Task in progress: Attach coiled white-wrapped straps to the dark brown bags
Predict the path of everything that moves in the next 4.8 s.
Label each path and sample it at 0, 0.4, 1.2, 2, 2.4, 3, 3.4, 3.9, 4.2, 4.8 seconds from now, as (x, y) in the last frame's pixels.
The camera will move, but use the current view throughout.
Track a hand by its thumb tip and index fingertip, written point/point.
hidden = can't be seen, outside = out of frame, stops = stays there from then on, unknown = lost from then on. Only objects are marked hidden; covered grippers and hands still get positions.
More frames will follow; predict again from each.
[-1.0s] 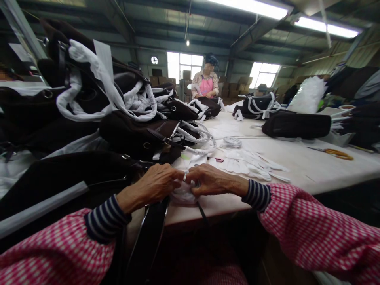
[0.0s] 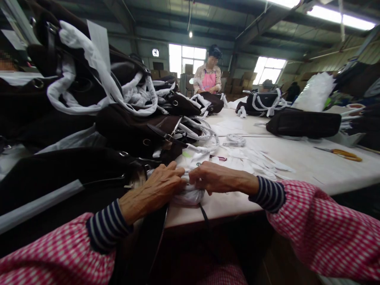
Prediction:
coiled white-wrapped strap: (188, 191) (187, 191) (185, 189) (188, 187) (188, 186) (188, 188) (185, 190) (182, 189) (182, 189) (182, 183)
left hand: (176, 187)/(182, 190) (173, 188)/(184, 189) (174, 185)/(172, 189) (176, 190)/(184, 195) (178, 190)/(183, 196) (183, 188)/(183, 193) (174, 184)/(183, 187) (172, 176)/(176, 178) (171, 179)/(176, 180) (178, 192)/(185, 198)
right hand: (199, 186)/(195, 189) (197, 184)/(193, 189) (197, 199)/(198, 201) (196, 194)/(194, 198) (197, 194)/(196, 198) (194, 190)/(195, 193) (188, 187)/(190, 190) (187, 189)/(190, 193) stops

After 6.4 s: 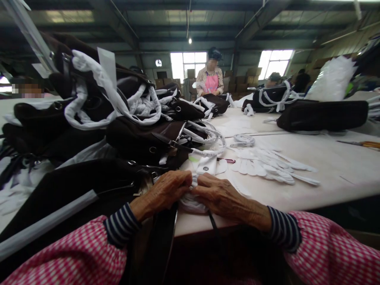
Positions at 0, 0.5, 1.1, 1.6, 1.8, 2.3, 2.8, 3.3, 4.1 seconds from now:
coiled white-wrapped strap: (193, 196) (188, 195) (191, 195) (194, 194) (194, 194) (196, 195) (194, 193) (192, 177) (180, 169)
left hand: (188, 186)/(188, 187) (172, 185)/(178, 190) (185, 187)/(184, 192) (186, 194)/(187, 200) (189, 204)/(191, 209) (194, 202)/(196, 205) (191, 214)/(198, 193) (182, 191)/(186, 186) (181, 172)/(182, 167)
right hand: (196, 196)/(191, 196) (195, 197)/(198, 200) (197, 194)/(193, 195) (205, 204)/(200, 205) (204, 204)/(202, 209) (203, 207)/(205, 212) (203, 196)/(201, 203) (209, 198)/(203, 172) (184, 167)/(183, 162)

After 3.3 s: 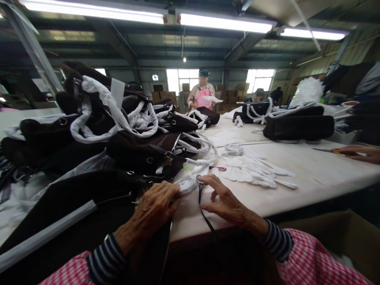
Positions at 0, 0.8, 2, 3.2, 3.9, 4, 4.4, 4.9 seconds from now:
coiled white-wrapped strap: (186, 184) (175, 178) (174, 180) (181, 188) (181, 187) (182, 189) stops
left hand: (177, 199)/(181, 193) (176, 181)/(177, 176) (175, 187)/(175, 180) (182, 194)/(182, 193) (183, 194)/(183, 191) (184, 196)/(185, 192) (186, 199)/(187, 192) (184, 200)/(185, 194)
right hand: (202, 203)/(196, 180) (178, 176)/(178, 171) (180, 188)/(166, 176) (185, 197)/(173, 182) (189, 194)/(176, 182) (190, 196)/(178, 184) (190, 200)/(178, 185) (192, 200)/(178, 186)

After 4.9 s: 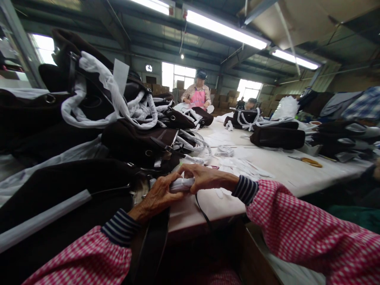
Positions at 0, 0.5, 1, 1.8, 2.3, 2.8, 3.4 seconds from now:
coiled white-wrapped strap: (182, 185) (184, 186) (185, 184) (184, 186) (184, 187) (188, 190) (178, 199)
left hand: (184, 193)/(185, 188) (180, 195)/(181, 190) (183, 191)/(182, 188) (184, 192)/(183, 192) (184, 195)/(183, 194) (177, 192)/(186, 189) (175, 213)/(177, 187)
right hand: (192, 193)/(179, 180) (191, 195)/(179, 178) (192, 194)/(180, 176) (191, 196)/(182, 179) (190, 198)/(182, 181) (199, 196)/(190, 193) (180, 210)/(179, 188)

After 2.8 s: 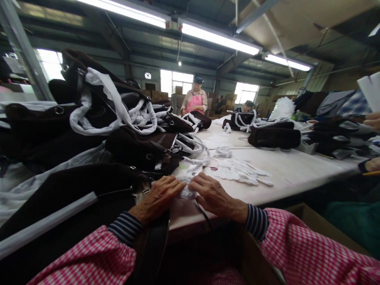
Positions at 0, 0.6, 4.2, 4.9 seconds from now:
coiled white-wrapped strap: (187, 191) (178, 200) hidden hidden
dark brown bag with white-wrapped handles: (80, 208) (80, 208) outside hidden
left hand: (177, 194)/(185, 190) (175, 213)/(177, 189) unknown
right hand: (197, 196)/(188, 194) (180, 210)/(178, 189) outside/(146, 26) (99, 164)/(102, 169)

